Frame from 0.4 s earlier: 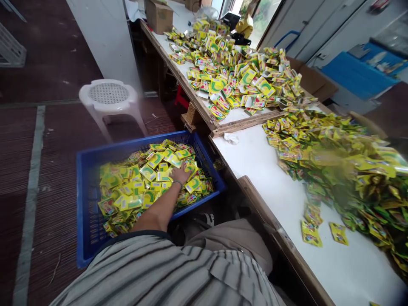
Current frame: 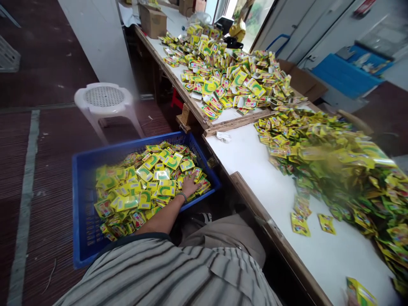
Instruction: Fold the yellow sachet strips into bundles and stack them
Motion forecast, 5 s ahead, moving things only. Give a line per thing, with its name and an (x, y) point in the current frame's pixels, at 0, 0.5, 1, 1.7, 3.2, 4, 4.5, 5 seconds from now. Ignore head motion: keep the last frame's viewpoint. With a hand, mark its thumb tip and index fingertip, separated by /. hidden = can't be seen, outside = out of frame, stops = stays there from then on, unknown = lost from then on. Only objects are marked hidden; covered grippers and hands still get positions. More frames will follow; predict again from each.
yellow-green carton: hidden (354, 270) (354, 254) (353, 232) (338, 254) (346, 255) (344, 254) (364, 260)
green sachet bundle: hidden hidden hidden hidden (361, 265) (371, 260) (375, 262) (389, 260)
left hand: (201, 183)/(196, 173) (308, 200)/(294, 192) unknown

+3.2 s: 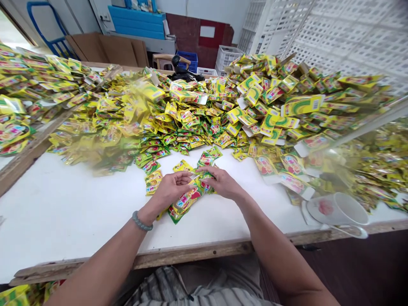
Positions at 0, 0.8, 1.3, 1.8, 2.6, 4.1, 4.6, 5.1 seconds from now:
yellow-green carton: (187, 198) (186, 196) (186, 196) (190, 190) (188, 188) (186, 185) (167, 188) (50, 234)
green sachet bundle: (204, 182) (202, 174) (202, 175) (203, 166) hidden hidden hidden hidden
right hand: (202, 179)/(196, 173) (199, 173)/(199, 165) (200, 178)/(198, 164) (199, 169)/(203, 164) (194, 178)/(189, 178) (196, 176)/(190, 171) (206, 169)/(202, 169) (207, 188)/(208, 185)

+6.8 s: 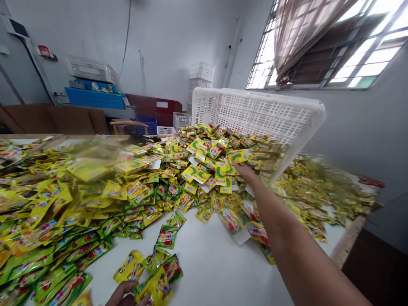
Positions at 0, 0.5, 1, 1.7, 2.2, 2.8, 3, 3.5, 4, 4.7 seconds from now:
yellow-green carton: hidden outside outside outside outside outside outside (119, 283) outside outside
yellow sachet bundle: hidden hidden (142, 278) (144, 279) (168, 254) (148, 277) (149, 274) (165, 256) (159, 264) (163, 259)
right hand: (232, 161)/(236, 164) (199, 172)/(196, 167) unknown

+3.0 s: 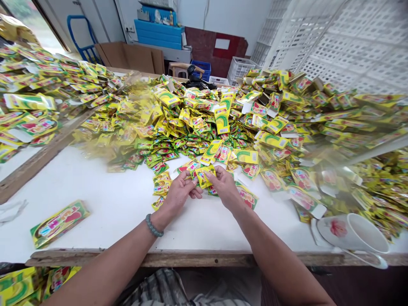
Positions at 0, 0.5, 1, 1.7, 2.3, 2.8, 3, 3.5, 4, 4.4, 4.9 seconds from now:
yellow-green carton: (187, 168) (191, 169) (202, 188) (206, 218) (208, 231) (211, 236) (197, 233) (193, 232) (187, 237) (178, 252) (171, 253)
yellow sachet bundle: (205, 176) (216, 172) (211, 174) (216, 172) (201, 197) (200, 200) (194, 204) (193, 205) hidden hidden hidden
left hand: (202, 178)/(197, 177) (192, 178)/(181, 163) (185, 184)/(191, 167) (205, 204)/(199, 181) (204, 214)/(202, 188) (212, 231)/(204, 215) (202, 227)/(196, 211) (200, 227)/(194, 213) (200, 226)/(194, 216) (195, 230)/(193, 216) (187, 227)/(182, 211)
right hand: (207, 170)/(209, 172) (215, 167)/(218, 169) (212, 169)/(214, 170) (215, 169)/(217, 169) (201, 194)/(197, 192) (199, 194)/(196, 195) (196, 205)/(195, 203) (195, 205)/(193, 203) (197, 207)/(195, 211) (196, 215)/(195, 220) (198, 216)/(198, 213)

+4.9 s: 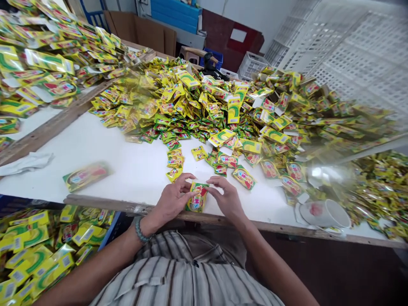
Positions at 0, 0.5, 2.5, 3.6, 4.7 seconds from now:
yellow-green carton: (197, 197) (197, 198) hidden (102, 157) (102, 157)
green and yellow sachet bundle: hidden hidden (222, 167) (212, 175) (254, 181)
left hand: (199, 192)/(194, 180) (199, 194)/(198, 187) (117, 164)/(107, 171) (203, 174)/(195, 171) (208, 177)/(200, 168)
right hand: (209, 185)/(208, 184) (204, 187)/(206, 188) (227, 164)/(223, 160) (209, 169)/(214, 169) (251, 178)/(248, 178)

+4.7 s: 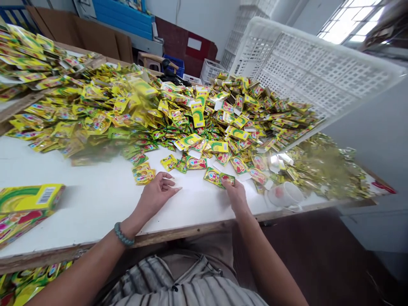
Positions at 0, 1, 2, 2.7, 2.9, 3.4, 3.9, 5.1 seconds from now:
yellow-green carton: (214, 177) (177, 184) (173, 198) (169, 192) (166, 200) (166, 201) (169, 200) hidden
green and yellow sachet bundle: (227, 180) (210, 171) (186, 178) hidden hidden hidden hidden hidden
left hand: (181, 187)/(172, 179) (177, 184)/(173, 179) (185, 191)/(180, 184) (175, 178)/(168, 169) (175, 180)/(172, 177) (177, 183)/(167, 176) (176, 183)/(173, 176) (19, 186)/(10, 187)
right hand: (224, 177)/(222, 178) (202, 171)/(200, 168) (183, 176)/(187, 174) (181, 182)/(182, 174) (177, 184)/(176, 187) (175, 183)/(176, 185) (180, 182)/(177, 184) (197, 174)/(193, 170)

